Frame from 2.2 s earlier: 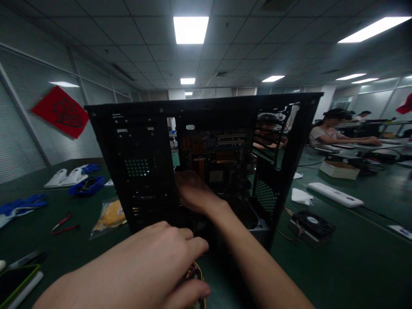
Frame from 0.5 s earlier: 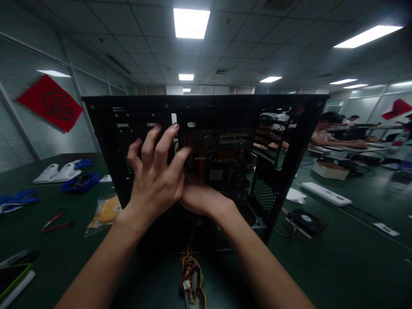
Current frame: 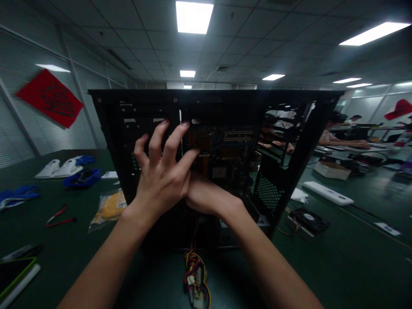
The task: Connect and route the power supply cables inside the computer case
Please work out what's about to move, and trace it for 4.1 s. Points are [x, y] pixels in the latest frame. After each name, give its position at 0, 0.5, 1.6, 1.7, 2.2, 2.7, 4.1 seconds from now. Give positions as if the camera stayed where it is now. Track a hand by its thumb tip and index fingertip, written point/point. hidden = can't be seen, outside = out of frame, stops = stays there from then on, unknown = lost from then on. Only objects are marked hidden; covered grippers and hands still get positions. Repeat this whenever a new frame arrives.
bundle of multicolored power supply cables: [196, 273] [193, 280] outside outside [177, 300] [216, 284] [207, 275]
left hand: [188, 166]/[196, 153] [193, 168]/[198, 161] [184, 166]/[191, 160] [182, 168]/[193, 161] outside/[162, 302] [193, 236]/[214, 215] [187, 258]/[201, 266]
right hand: [183, 190]/[173, 194] [183, 192]/[176, 193] [228, 210]/[212, 207] [232, 211]/[216, 208] [215, 285]/[187, 269] [229, 261]/[232, 242] [238, 268]/[224, 267]

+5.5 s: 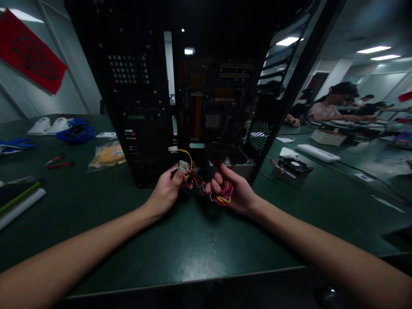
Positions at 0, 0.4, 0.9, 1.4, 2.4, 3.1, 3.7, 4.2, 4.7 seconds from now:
bundle of multicolored power supply cables: [203, 183] [198, 185] [199, 189] [210, 183] [208, 183] [204, 176] [177, 154] [175, 146] [176, 149]
left hand: [186, 172]/[190, 175] [196, 191]/[195, 181] [192, 204]/[196, 171] [200, 203]/[204, 172] [200, 205]/[209, 185] [201, 209]/[208, 176] [177, 164]/[183, 176] [175, 155]/[182, 152] [185, 172]/[188, 156]
right hand: [221, 166]/[220, 184] [219, 168]/[218, 190] [216, 170]/[205, 185] [242, 153]/[227, 160] [217, 183]/[204, 160] [201, 143]/[192, 139] [195, 167]/[186, 147] [185, 140]/[180, 144] [178, 130]/[177, 134]

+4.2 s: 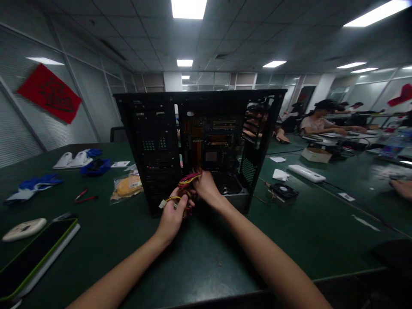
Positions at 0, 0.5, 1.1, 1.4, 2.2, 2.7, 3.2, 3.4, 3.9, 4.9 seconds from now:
bundle of multicolored power supply cables: [187, 189] [187, 189] [188, 189] [189, 189] [187, 195] [188, 195] [189, 192] [188, 193] [193, 202] [194, 207]
left hand: [187, 195]/[191, 189] [195, 207]/[195, 192] [198, 206]/[199, 193] [199, 207]/[200, 193] [200, 212]/[198, 196] [198, 214]/[200, 198] [199, 217]/[202, 199] [200, 216]/[202, 198] [200, 218]/[199, 195] [203, 219]/[203, 199]
right hand: [191, 175]/[188, 178] [186, 165]/[184, 167] [188, 162]/[185, 165] [188, 163]/[186, 165] [182, 161]/[184, 164] stops

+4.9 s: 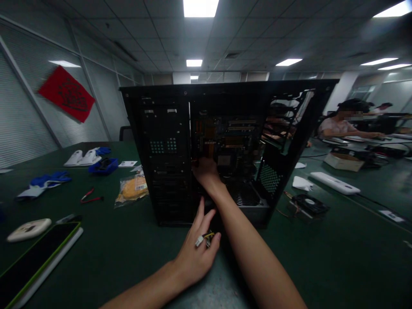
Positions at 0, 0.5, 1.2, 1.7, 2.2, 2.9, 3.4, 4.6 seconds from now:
left hand: [215, 234]/[215, 210] [218, 237]/[218, 213] [217, 239]/[219, 214] [218, 240]/[220, 215] [218, 239]/[219, 216] [218, 239]/[221, 216] [216, 240]/[221, 218] [219, 242]/[224, 222]
right hand: [192, 165]/[196, 167] [190, 165]/[196, 167] [191, 165]/[197, 166] [191, 165]/[196, 165] [191, 166]/[197, 166] [196, 158]/[190, 158] [197, 161]/[192, 159] [199, 160]/[195, 153]

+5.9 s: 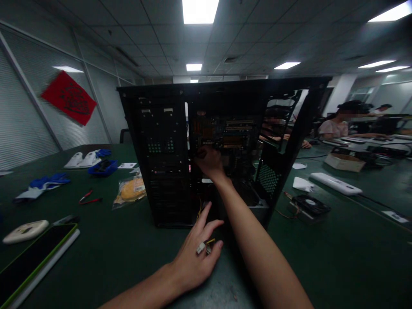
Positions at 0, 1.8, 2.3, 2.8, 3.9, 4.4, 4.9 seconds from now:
bundle of multicolored power supply cables: [204, 221] [200, 194] [208, 208] [220, 257] [215, 244] [218, 236] [220, 233]
left hand: [217, 243]/[223, 224] [201, 167]/[213, 154] [208, 192]/[215, 189] [223, 261]/[236, 253] [205, 238]/[211, 246] [214, 251]/[222, 252] [209, 244]/[218, 234]
right hand: [195, 159]/[196, 154] [205, 174]/[206, 173] [217, 176]/[214, 175] [206, 239]/[198, 222] [216, 223]/[208, 208] [215, 220]/[212, 213] [222, 210]/[215, 204]

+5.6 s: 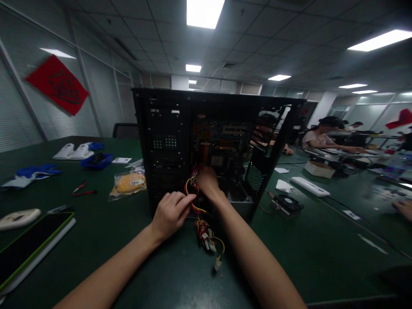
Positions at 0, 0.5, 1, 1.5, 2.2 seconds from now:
bundle of multicolored power supply cables: [202, 218] [204, 219] [204, 228] [199, 233] [200, 234]
left hand: [187, 206]/[194, 198] [199, 206]/[201, 187] [200, 213]/[203, 190] [199, 218]/[204, 204] [206, 231]/[211, 232]
right hand: [199, 172]/[196, 172] [197, 168]/[192, 169] [194, 167]/[194, 170] stops

